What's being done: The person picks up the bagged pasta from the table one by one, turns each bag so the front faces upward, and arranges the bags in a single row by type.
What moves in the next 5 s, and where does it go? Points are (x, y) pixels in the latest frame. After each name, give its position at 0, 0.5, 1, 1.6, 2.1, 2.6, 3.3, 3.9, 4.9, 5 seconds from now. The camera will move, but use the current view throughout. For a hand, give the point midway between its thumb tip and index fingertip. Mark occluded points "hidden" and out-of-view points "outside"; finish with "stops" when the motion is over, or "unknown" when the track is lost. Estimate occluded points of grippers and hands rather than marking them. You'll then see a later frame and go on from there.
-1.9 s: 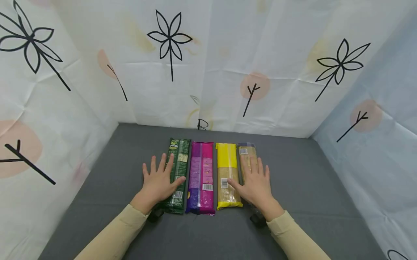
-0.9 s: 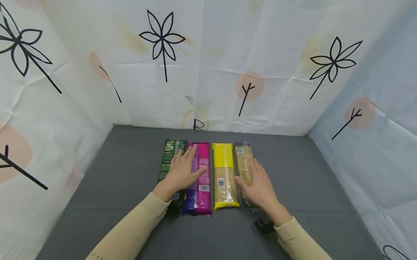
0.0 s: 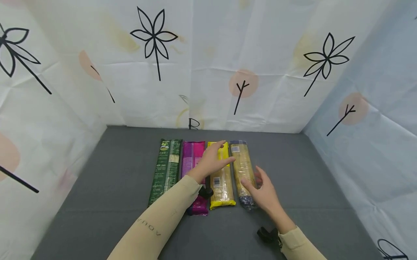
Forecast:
clear and blue spaghetti bag: (243, 172) (243, 172) (244, 166) (244, 168) (245, 170) (245, 171) (246, 166) (243, 157) (233, 161) (232, 161)
left hand: (229, 150) (233, 146) (234, 145) (234, 145) (232, 145) (234, 141) (234, 137) (230, 136) (224, 143) (224, 144)
right hand: (249, 174) (250, 180) (248, 183) (247, 185) (247, 186) (248, 184) (249, 174) (249, 172) (238, 177) (236, 177)

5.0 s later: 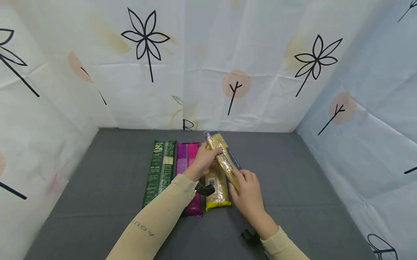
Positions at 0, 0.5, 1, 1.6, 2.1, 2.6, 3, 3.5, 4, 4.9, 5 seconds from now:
clear and blue spaghetti bag: (227, 162) (223, 169) (225, 170) (244, 162) (254, 157) stops
left hand: (218, 145) (213, 145) (216, 148) (239, 167) (252, 174) (253, 176) (248, 172) (220, 156) (207, 151) (206, 145) (206, 145)
right hand: (230, 178) (235, 179) (234, 180) (253, 170) (262, 163) (264, 162) (263, 158) (244, 160) (226, 168) (220, 180) (220, 179)

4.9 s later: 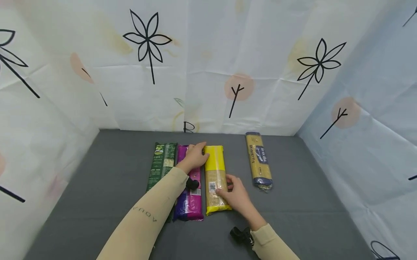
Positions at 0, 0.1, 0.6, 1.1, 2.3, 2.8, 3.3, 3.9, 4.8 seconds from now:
yellow spaghetti bag: (216, 178) (216, 177) (216, 178) (216, 179) (216, 177) (223, 168) (224, 163) (218, 162) (214, 168)
left hand: (206, 148) (207, 148) (206, 148) (204, 149) (203, 143) (207, 139) (209, 139) (204, 141) (201, 146)
right hand: (220, 183) (220, 183) (220, 184) (220, 185) (220, 180) (227, 172) (229, 169) (221, 172) (217, 178)

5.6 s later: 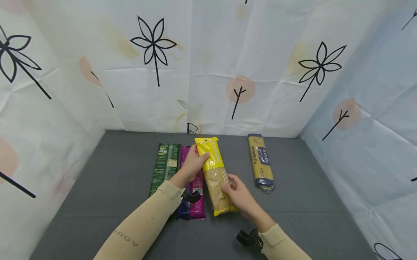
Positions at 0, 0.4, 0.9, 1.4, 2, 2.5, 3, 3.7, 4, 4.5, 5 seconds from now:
yellow spaghetti bag: (216, 175) (218, 174) (227, 166) (238, 157) stops
left hand: (204, 147) (207, 150) (218, 157) (234, 173) (237, 174) (236, 174) (236, 175) (224, 168) (213, 162) (198, 154) (192, 149)
right hand: (222, 180) (225, 180) (233, 171) (244, 161) (243, 163) (243, 164) (242, 164) (233, 160) (222, 163) (205, 172) (199, 178)

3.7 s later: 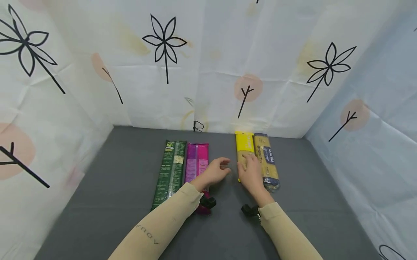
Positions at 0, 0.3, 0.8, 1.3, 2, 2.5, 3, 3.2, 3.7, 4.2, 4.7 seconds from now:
pink and purple spaghetti bag: (196, 174) (196, 174) (196, 174) (196, 174) (198, 177) (197, 178) (194, 178) (195, 177) (197, 174) (202, 167) (209, 157)
left hand: (230, 166) (219, 159) (205, 152) (198, 146) (198, 147) (197, 149) (192, 144) (192, 142) (192, 139) (192, 133) (195, 130)
right hand: (239, 159) (228, 160) (212, 169) (206, 175) (203, 183) (202, 184) (201, 182) (201, 181) (204, 180) (210, 172) (215, 163)

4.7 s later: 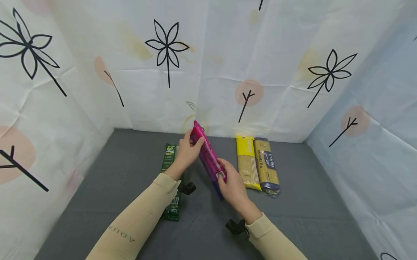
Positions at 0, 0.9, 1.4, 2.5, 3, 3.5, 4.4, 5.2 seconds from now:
pink and purple spaghetti bag: (210, 161) (206, 157) (206, 159) (209, 170) (220, 160) (224, 159) stops
left hand: (196, 134) (188, 141) (187, 140) (198, 142) (213, 163) (219, 170) stops
right hand: (216, 167) (209, 173) (210, 175) (218, 177) (225, 168) (229, 166) (227, 169) (227, 170)

